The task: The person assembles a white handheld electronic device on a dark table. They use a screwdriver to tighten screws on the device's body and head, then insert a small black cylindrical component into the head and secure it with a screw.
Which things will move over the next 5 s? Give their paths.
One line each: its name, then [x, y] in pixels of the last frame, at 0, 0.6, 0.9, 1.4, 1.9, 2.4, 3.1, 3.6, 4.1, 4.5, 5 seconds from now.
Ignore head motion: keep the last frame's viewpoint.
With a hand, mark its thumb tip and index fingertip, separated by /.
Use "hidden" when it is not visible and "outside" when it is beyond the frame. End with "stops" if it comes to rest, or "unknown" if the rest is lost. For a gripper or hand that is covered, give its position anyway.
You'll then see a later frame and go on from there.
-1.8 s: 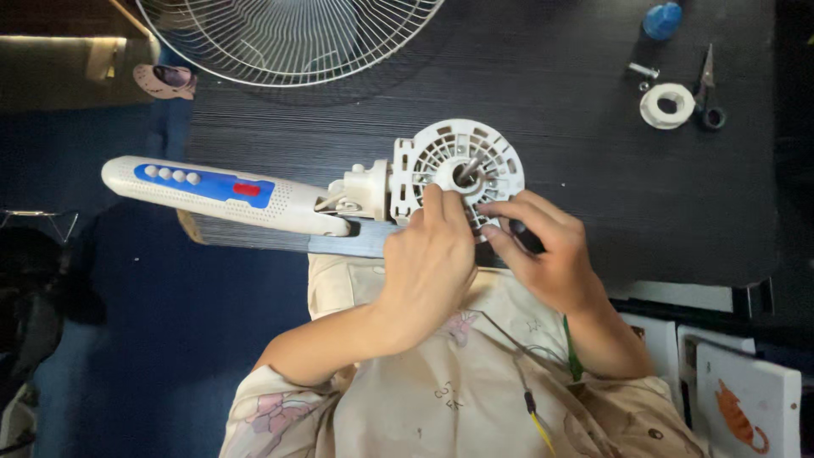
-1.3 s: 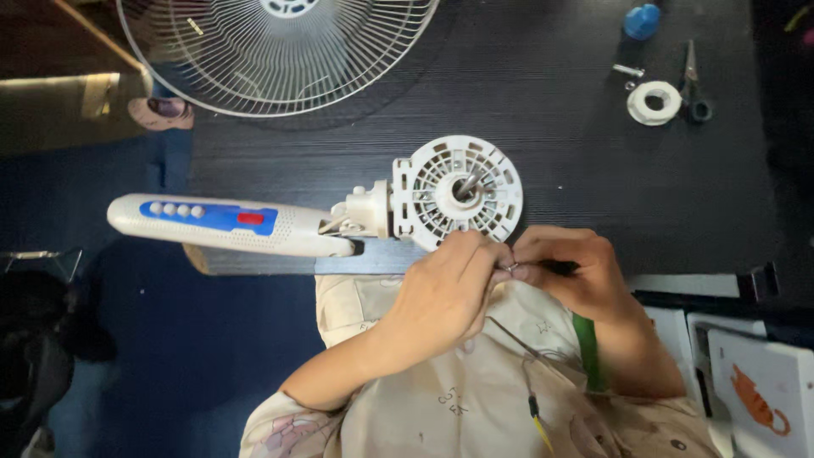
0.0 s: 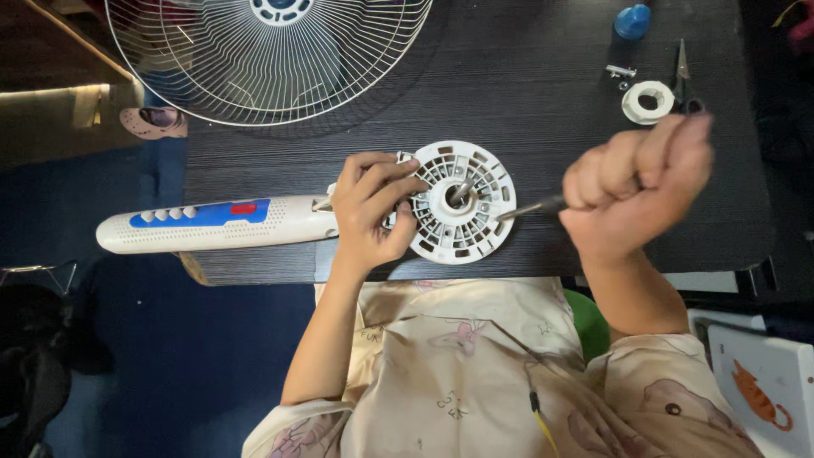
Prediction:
black-handled screwdriver: [557, 204] [519, 199] [503, 190] [485, 194] [490, 199] [495, 205] [491, 194] [489, 202] [487, 202] [430, 181] [328, 196]
left hand: [407, 208]/[420, 183] [406, 213]/[419, 187] [408, 210]/[420, 182] [492, 223]/[486, 211] [497, 219]/[495, 189] [506, 236]/[486, 193] [504, 244]/[494, 189] [509, 241]/[498, 171] [489, 228]/[493, 190] [455, 206]/[441, 171] [353, 205]/[330, 180]
right hand: [714, 130]/[650, 184] [614, 158]/[592, 201] [570, 101]/[570, 152] [485, 170]/[486, 156] [538, 208]/[515, 195] [510, 208]/[491, 185] [510, 198]/[494, 174] [518, 256]/[503, 208] [504, 197]/[481, 185] [521, 206]/[513, 184] [503, 217]/[470, 212]

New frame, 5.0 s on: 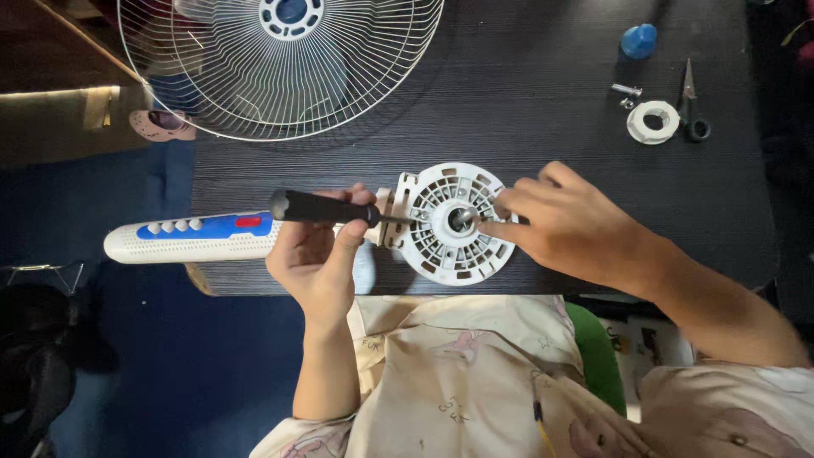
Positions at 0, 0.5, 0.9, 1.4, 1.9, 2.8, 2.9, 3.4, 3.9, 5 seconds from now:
black-handled screwdriver: [336, 210] [345, 212] [351, 204] [338, 210] [359, 221] [347, 217] [347, 213] [395, 155] [429, 142] [435, 168]
small silver screw: hidden hidden hidden hidden [485, 226] [552, 123] hidden hidden hidden hidden
left hand: [361, 219]/[338, 194] [369, 223]/[349, 198] [372, 214]/[356, 191] [361, 223]/[342, 198] [379, 234]/[368, 208] [364, 226]/[353, 202] [368, 221]/[356, 195] [413, 175]/[404, 139] [438, 163]/[442, 119] [438, 192]/[449, 154]
right hand: [511, 232]/[477, 226] [505, 231]/[477, 217] [496, 240]/[492, 230] [490, 236]/[479, 223] [498, 239]/[492, 226] [561, 140]/[556, 122] [585, 124]/[591, 111] [656, 69]/[661, 60] [583, 107]/[591, 100] [600, 111]/[610, 113]

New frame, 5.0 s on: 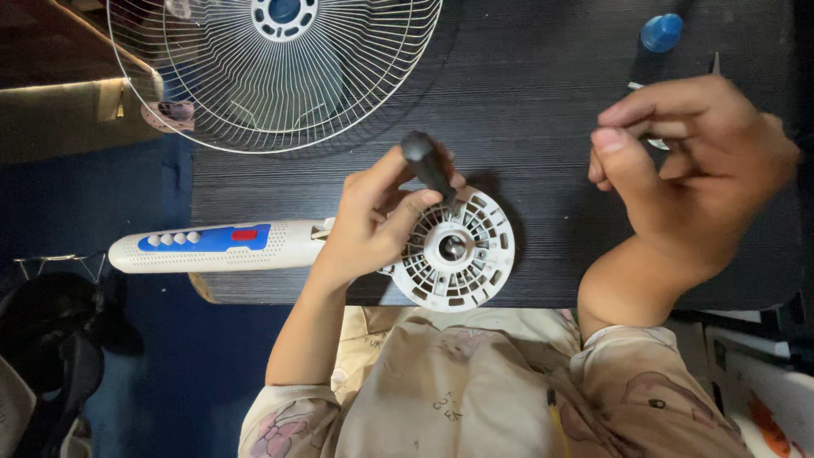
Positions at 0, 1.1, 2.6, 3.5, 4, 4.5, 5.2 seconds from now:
black-handled screwdriver: [431, 168] [465, 199] [470, 208] [467, 171] [320, 199] [313, 210] [338, 212]
small silver screw: hidden hidden hidden hidden hidden [465, 200] [645, 88]
left hand: [435, 194]/[445, 153] [463, 222]/[467, 203] [477, 219]/[469, 182] [475, 205]/[465, 166] [364, 202]/[335, 184] [355, 216]/[327, 197] [371, 225]/[349, 200]
right hand: [611, 109]/[623, 111] [463, 214]/[448, 184] [481, 240]/[476, 215] [483, 173]/[493, 139] [461, 220]/[469, 206] [460, 214]/[466, 200] [652, 80]/[657, 74]

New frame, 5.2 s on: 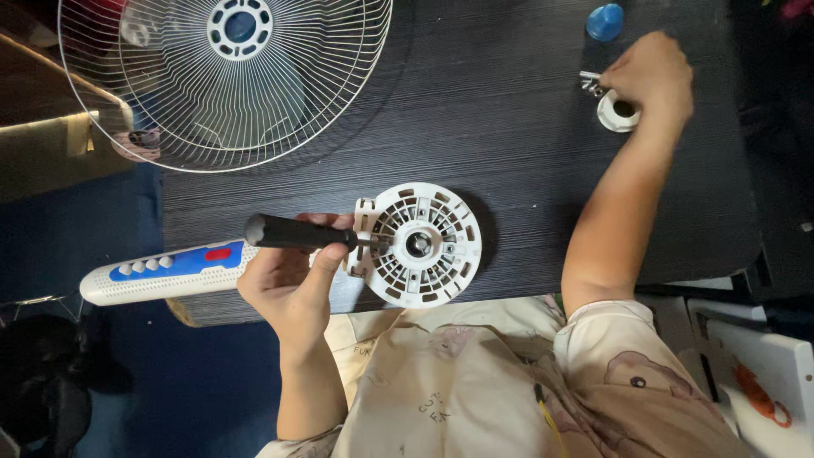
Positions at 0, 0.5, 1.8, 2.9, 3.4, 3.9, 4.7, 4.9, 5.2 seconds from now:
black-handled screwdriver: [309, 234] [337, 226] [396, 227] [414, 211] [421, 208] [400, 219] [401, 234] [408, 227] [414, 227]
left hand: [343, 244]/[319, 222] [368, 235]/[359, 215] [407, 242]/[393, 207] [426, 233]/[406, 190] [427, 236]/[424, 204] [426, 250]/[390, 205] [369, 216]/[373, 240] [383, 229]/[362, 262] [381, 226]/[354, 266]
right hand: [605, 78]/[609, 72] [634, 74]/[627, 65] [381, 250]/[409, 213] [411, 222]/[395, 206] [417, 202]/[399, 193] [423, 212]/[406, 199] [437, 215]/[415, 207] [441, 228]/[424, 214] [429, 234]/[429, 214]

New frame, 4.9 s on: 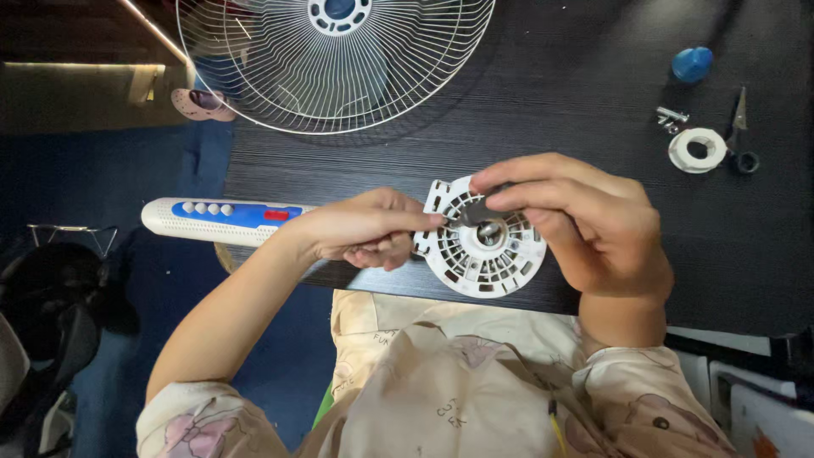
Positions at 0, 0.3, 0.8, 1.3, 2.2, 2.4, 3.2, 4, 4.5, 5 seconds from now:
white fan body with motor head and blue control panel: [369, 228] [369, 228] [369, 228] [369, 228] [369, 228] [369, 228] [371, 219] [440, 194] [448, 203] [455, 178]
black-handled screwdriver: [481, 211] [485, 212] [577, 165] [602, 211] hidden hidden hidden hidden hidden hidden
small silver screw: hidden hidden [451, 222] [447, 219] [625, 110] [649, 138] hidden hidden hidden hidden
long metal bolt with ring head: hidden hidden hidden hidden hidden hidden hidden [450, 203] [502, 185] [669, 168]
left hand: [438, 215]/[409, 243] [435, 213]/[401, 245] [434, 207]/[398, 233] [438, 214]/[415, 234] [350, 210]/[371, 201] [309, 205]/[316, 199] [347, 250]/[330, 203] [438, 283]/[404, 256] [442, 284]/[425, 212] [447, 211]/[443, 206]
right hand: [517, 217]/[503, 201] [500, 222]/[506, 202] [632, 150]/[604, 135] [474, 246]/[481, 241] [623, 112]/[640, 113] [649, 140]/[657, 141] [496, 278]/[454, 266] [449, 205]/[448, 210] [514, 200]/[508, 205] [687, 168]/[688, 174]

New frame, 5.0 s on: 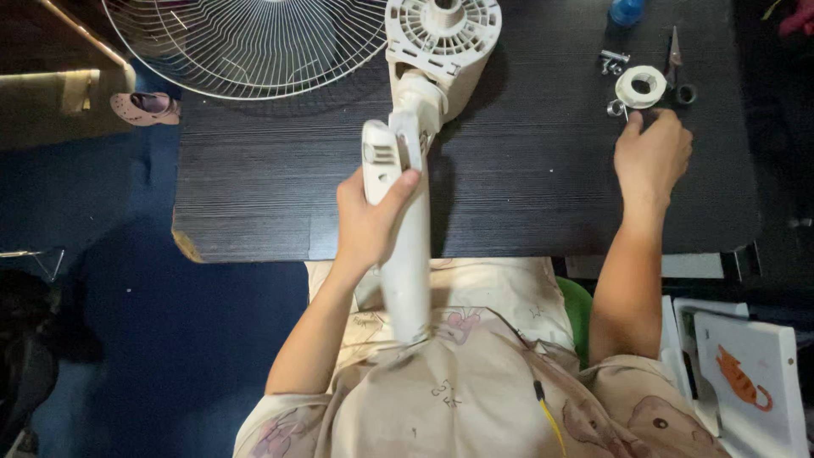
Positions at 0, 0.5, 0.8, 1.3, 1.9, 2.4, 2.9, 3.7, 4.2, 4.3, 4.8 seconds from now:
white fan body with motor head and blue control panel: [413, 140] [435, 147] [431, 147] [437, 155] stops
black-handled screwdriver: hidden [530, 218] [502, 194] [476, 195] [481, 183] [491, 203] [494, 199] [499, 199] [498, 204] [495, 212] [502, 210]
left hand: [410, 176]/[407, 173] [418, 170]/[447, 182] [415, 173]/[450, 182] [421, 175]/[453, 190] [424, 165]/[452, 184] [428, 178]/[460, 195] [434, 180]/[453, 185] [455, 208]/[451, 182] stops
right hand: [637, 111]/[638, 117] [655, 314]/[583, 286] [624, 260]/[554, 243] [471, 274]/[497, 268] [542, 252]/[529, 202] [496, 229]/[507, 201] [505, 251]/[509, 219] [532, 224]/[532, 221] [533, 233]/[528, 236] [522, 249]/[526, 243] [519, 256]/[527, 248]

